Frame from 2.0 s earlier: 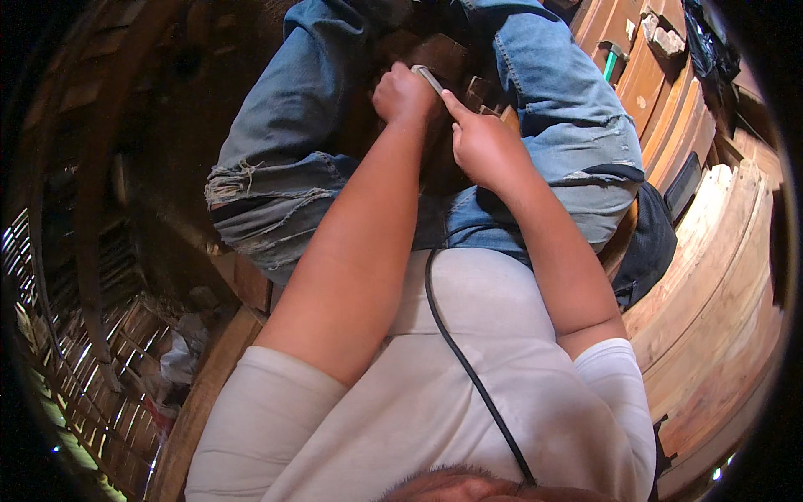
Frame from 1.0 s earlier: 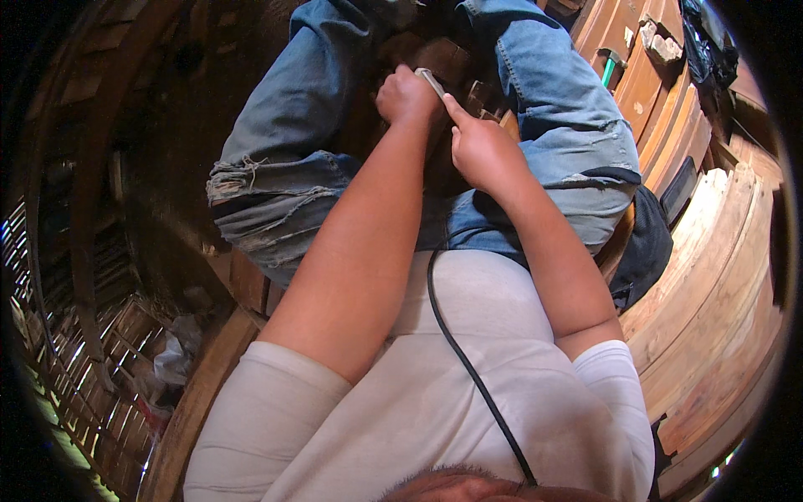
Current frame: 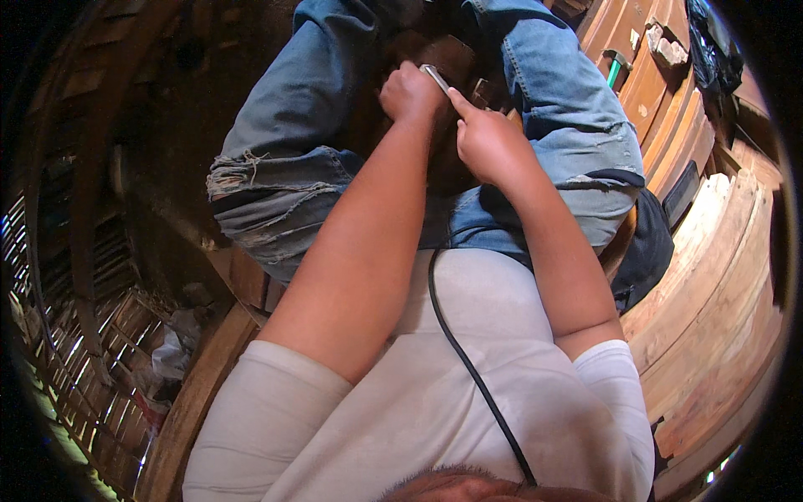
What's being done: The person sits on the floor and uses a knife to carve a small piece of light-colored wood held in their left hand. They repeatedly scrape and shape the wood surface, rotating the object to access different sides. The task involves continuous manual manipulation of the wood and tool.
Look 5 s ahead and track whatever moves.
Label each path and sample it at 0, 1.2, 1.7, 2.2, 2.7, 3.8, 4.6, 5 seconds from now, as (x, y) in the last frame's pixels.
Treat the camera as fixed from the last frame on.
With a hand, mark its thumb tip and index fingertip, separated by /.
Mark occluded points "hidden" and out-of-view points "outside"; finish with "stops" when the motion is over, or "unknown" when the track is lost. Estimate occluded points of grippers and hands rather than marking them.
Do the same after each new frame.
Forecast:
carving knife with blue handle: (445, 87) (447, 88) (446, 88) (449, 86) (453, 91) (453, 90) (456, 93) (459, 99)

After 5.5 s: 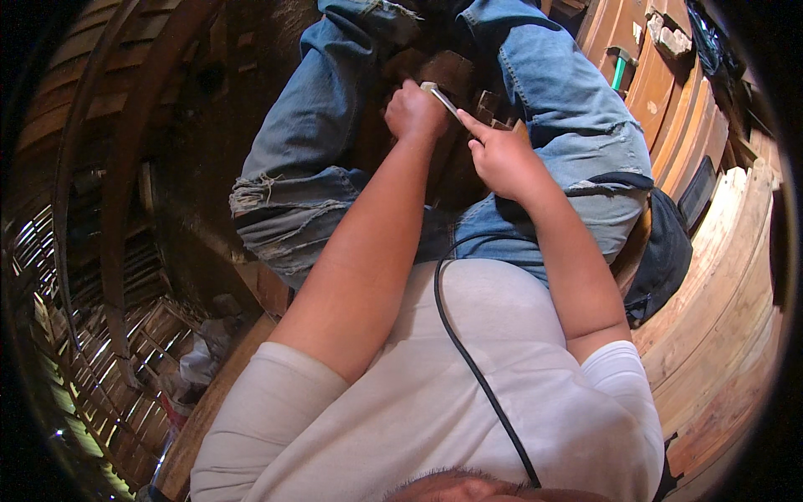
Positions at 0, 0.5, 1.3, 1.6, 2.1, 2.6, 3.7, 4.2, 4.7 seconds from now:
small light-colored wood piece: (427, 87) (426, 85) (426, 86) (427, 88) (429, 86) (428, 85) (420, 106) (405, 144) (424, 141)
carving knife with blue handle: (454, 110) (449, 108) (448, 107) (442, 95) (450, 108) (447, 106) (473, 89) (478, 87) (471, 134)
left hand: (436, 98)/(413, 94) (438, 96)/(413, 92) (440, 99)/(415, 93) (437, 96)/(415, 94) (438, 97)/(416, 94) (441, 97)/(415, 93) (429, 113)/(406, 99) (407, 117)/(415, 121) (423, 122)/(437, 131)
right hand: (475, 143)/(462, 114) (468, 147)/(457, 111) (469, 151)/(458, 114) (459, 135)/(451, 100) (468, 147)/(456, 111) (468, 151)/(456, 111) (474, 107)/(473, 95) (479, 105)/(470, 102) (482, 157)/(474, 127)

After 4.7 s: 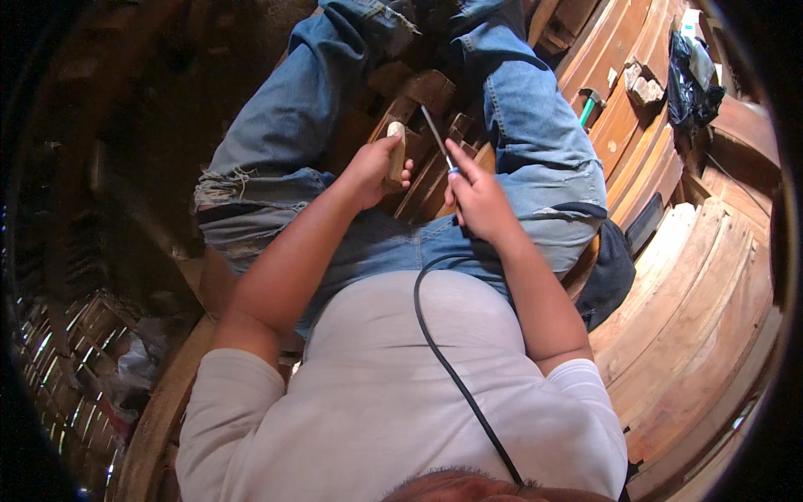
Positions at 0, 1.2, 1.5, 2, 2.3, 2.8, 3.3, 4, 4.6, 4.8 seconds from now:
small light-colored wood piece: (395, 153) (408, 135) (410, 135) (422, 125) (423, 127) (429, 136) stops
carving knife with blue handle: (445, 153) (426, 145) (429, 146) (441, 136) (441, 134) (445, 140) (448, 146) (451, 142) stops
left hand: (398, 134)/(410, 144) (401, 123)/(418, 142) (402, 119)/(421, 138) (414, 111)/(432, 130) (419, 116)/(433, 132) (424, 124)/(443, 141) (424, 122)/(438, 144) (427, 123)/(439, 146) (426, 123)/(440, 145) (423, 119)/(437, 140)
right hand: (453, 176)/(448, 146) (435, 184)/(431, 151) (438, 179)/(434, 148) (450, 169)/(446, 138) (452, 169)/(447, 139) (456, 176)/(451, 146) (459, 181)/(454, 152) (461, 178)/(456, 149) (459, 179)/(454, 149) (455, 176)/(451, 145)

